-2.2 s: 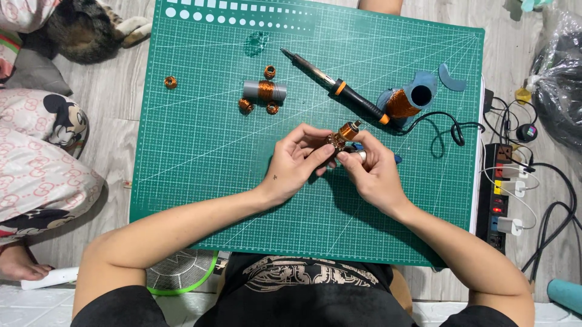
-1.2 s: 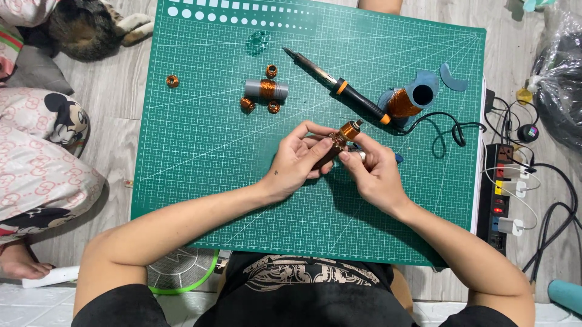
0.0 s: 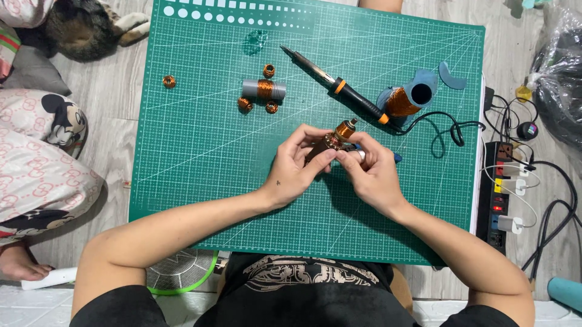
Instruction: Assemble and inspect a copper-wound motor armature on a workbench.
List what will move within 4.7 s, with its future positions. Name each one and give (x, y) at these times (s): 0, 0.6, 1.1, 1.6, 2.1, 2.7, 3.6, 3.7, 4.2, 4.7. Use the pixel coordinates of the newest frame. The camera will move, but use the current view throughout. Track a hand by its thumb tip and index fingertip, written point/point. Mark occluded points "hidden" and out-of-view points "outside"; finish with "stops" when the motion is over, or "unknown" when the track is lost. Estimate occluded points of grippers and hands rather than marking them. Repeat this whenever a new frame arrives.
left hand: (335, 153)/(333, 133) (325, 144)/(331, 130) (326, 147)/(328, 133) (335, 151)/(334, 121) (330, 138)/(331, 126) (324, 134)/(329, 129) (320, 126)/(329, 132) (322, 128)/(330, 132) (336, 149)/(337, 128) (330, 143)/(336, 126)

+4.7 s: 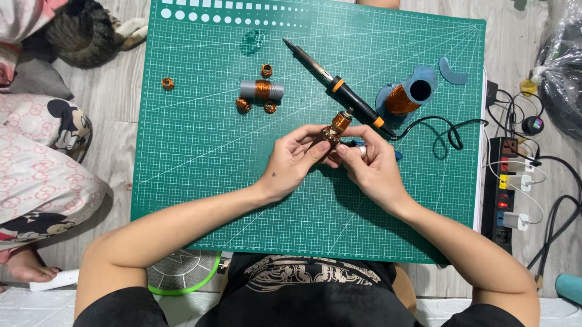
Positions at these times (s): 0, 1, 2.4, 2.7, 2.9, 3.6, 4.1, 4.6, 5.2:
small lighter with metal top: (360, 150) (358, 149) hidden hidden hidden hidden (372, 138) (370, 146) (359, 145)
left hand: (328, 142)/(334, 125) (326, 141)/(331, 127) (318, 126)/(324, 117) (320, 125)/(327, 117) (323, 132)/(331, 120) (330, 138)/(336, 124) (320, 133)/(328, 121) stops

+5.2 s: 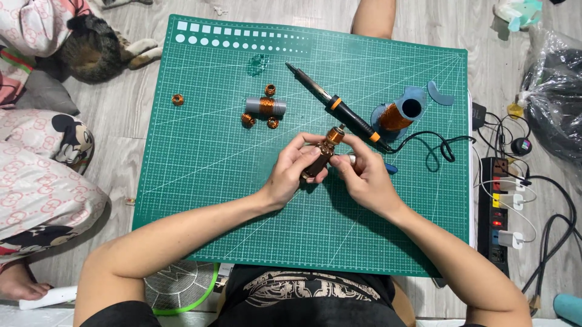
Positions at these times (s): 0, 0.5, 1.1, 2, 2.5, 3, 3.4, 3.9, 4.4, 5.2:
copper-wound motor armature: (324, 153) (333, 161) (333, 156) (331, 156) (331, 151) stops
left hand: (314, 148)/(325, 139) (332, 170)/(326, 153) (335, 169)/(327, 150) (322, 150)/(327, 147) (334, 168)/(331, 137) (327, 151)/(329, 141) (330, 152)/(331, 141) (324, 149)/(326, 140) (326, 151)/(329, 142) (323, 154)/(324, 141)
right hand: (335, 158)/(333, 129) (347, 161)/(333, 144) (344, 159)/(334, 142) (344, 159)/(335, 143) (346, 155)/(338, 139) (342, 157)/(335, 140) (340, 157)/(334, 141) (340, 157)/(330, 138) (342, 156)/(332, 141) (338, 159)/(329, 142)

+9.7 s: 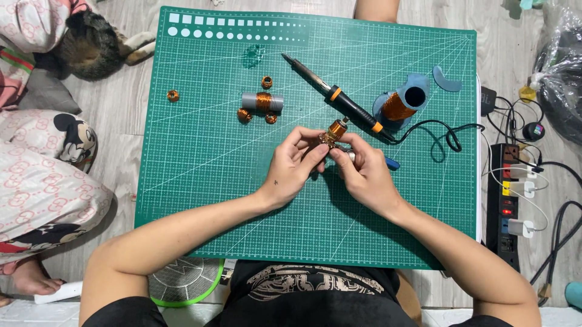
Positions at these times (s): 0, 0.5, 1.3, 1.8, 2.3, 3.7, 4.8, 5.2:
left hand: (325, 147)/(327, 131) (319, 143)/(324, 134) (318, 141)/(321, 134) (314, 140)/(319, 137) (325, 147)/(327, 138) (321, 147)/(323, 136) (314, 140)/(322, 133) (320, 139)/(321, 133)

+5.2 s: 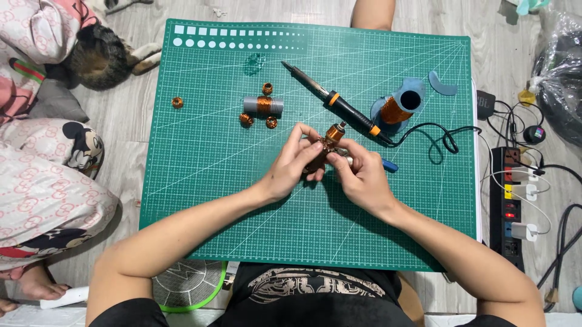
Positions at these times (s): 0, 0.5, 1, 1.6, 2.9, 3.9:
left hand: (318, 143)/(320, 138) (324, 148)/(323, 141) (321, 146)/(323, 141) (323, 144)/(331, 141) (330, 150)/(335, 149) (317, 140)/(330, 150)

